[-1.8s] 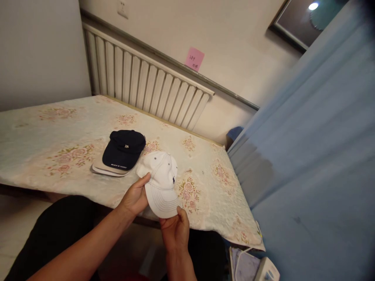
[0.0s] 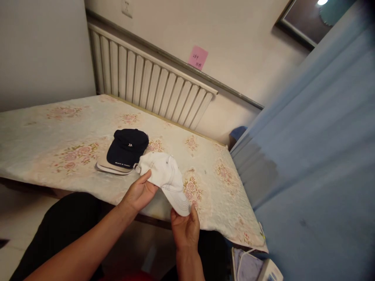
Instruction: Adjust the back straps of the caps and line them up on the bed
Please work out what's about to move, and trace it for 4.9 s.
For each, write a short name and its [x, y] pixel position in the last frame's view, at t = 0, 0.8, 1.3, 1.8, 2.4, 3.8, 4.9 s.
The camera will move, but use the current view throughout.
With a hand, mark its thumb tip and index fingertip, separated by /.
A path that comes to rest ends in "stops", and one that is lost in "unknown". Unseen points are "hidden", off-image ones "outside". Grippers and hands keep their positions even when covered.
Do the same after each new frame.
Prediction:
white baseball cap: [165, 178] [168, 180] [167, 180] [165, 183] [165, 191] [149, 211] [175, 187]
left hand: [151, 170]/[155, 159] [150, 169]/[156, 161] [162, 178]/[167, 170] [163, 180]/[168, 173] [161, 174]/[168, 171] [159, 190]/[160, 190] [169, 190]/[167, 195]
right hand: [191, 203]/[189, 196] [185, 205]/[186, 198] [182, 206]/[184, 196] [188, 204]/[184, 196] [181, 214]/[180, 205] [184, 213]/[180, 207] [183, 214]/[189, 201]

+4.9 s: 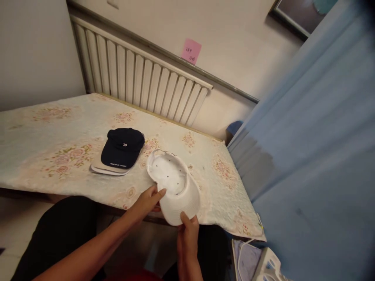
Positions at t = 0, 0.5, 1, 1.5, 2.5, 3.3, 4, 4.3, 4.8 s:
white baseball cap: [173, 185] [171, 197] [168, 201] [167, 193] [167, 189] [167, 189] [166, 189] stops
left hand: [167, 189]/[165, 194] [160, 193]/[162, 193] [160, 192]/[158, 197] [156, 184]/[154, 185] [167, 193]/[168, 195] [168, 193]/[171, 191] [168, 192]/[169, 188] [170, 194]/[172, 192] [170, 213]/[179, 206]
right hand: [182, 212]/[188, 198] [186, 206]/[185, 202] [185, 206]/[186, 211] [174, 200]/[175, 203] [173, 201]/[175, 202] [173, 201]/[175, 202] [173, 201]/[175, 202] [173, 201]/[174, 202] [177, 200]/[177, 205]

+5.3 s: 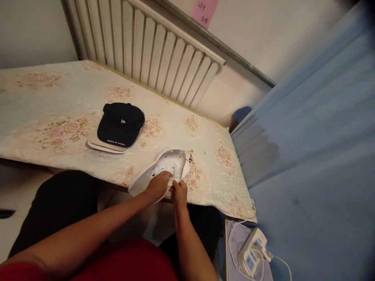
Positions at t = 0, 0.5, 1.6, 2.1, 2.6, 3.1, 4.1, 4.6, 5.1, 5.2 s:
left hand: [167, 180]/[172, 177] [169, 178]/[171, 179] [169, 179]/[169, 180] [164, 179]/[166, 179] [164, 172]/[165, 173] [166, 169]/[166, 171] [166, 176]/[168, 174] unknown

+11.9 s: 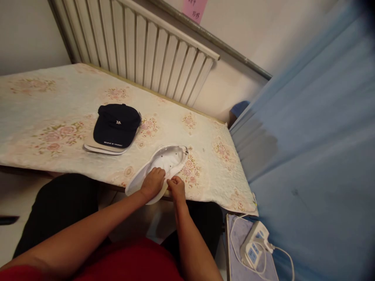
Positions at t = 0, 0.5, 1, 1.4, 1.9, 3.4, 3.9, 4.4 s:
white baseball cap: [159, 169] [158, 169] [157, 167] [155, 168] [154, 167] [162, 182] [157, 191] [158, 189]
left hand: [164, 177]/[165, 178] [164, 190]/[168, 180] [152, 189]/[160, 184] [157, 184]/[160, 183] [154, 183]/[156, 184] [165, 155]/[156, 160] [170, 154]/[163, 161] [164, 143]/[169, 149]
right hand: [168, 180]/[171, 182] [170, 175]/[172, 181] [175, 176]/[175, 176] [173, 178]/[172, 181] [163, 186]/[164, 187] [190, 164]/[188, 172] [188, 174]/[183, 178] [185, 182]/[175, 173]

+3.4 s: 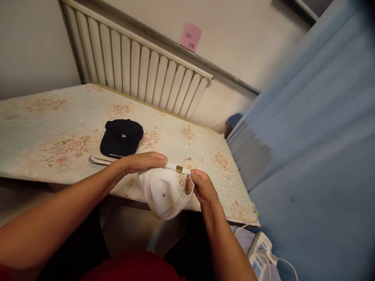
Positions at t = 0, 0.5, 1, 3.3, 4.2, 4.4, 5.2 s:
white baseball cap: [165, 190] [162, 198] [162, 196] [187, 193] [177, 185] [176, 189] [169, 201]
left hand: [169, 165]/[160, 169] [173, 164]/[166, 170] [167, 154]/[171, 159] [177, 195]/[186, 189] [162, 188]/[177, 184] [160, 191]/[175, 185] [161, 181]/[173, 182]
right hand: [190, 173]/[189, 180] [189, 181]/[185, 186] [187, 188]/[177, 181] unknown

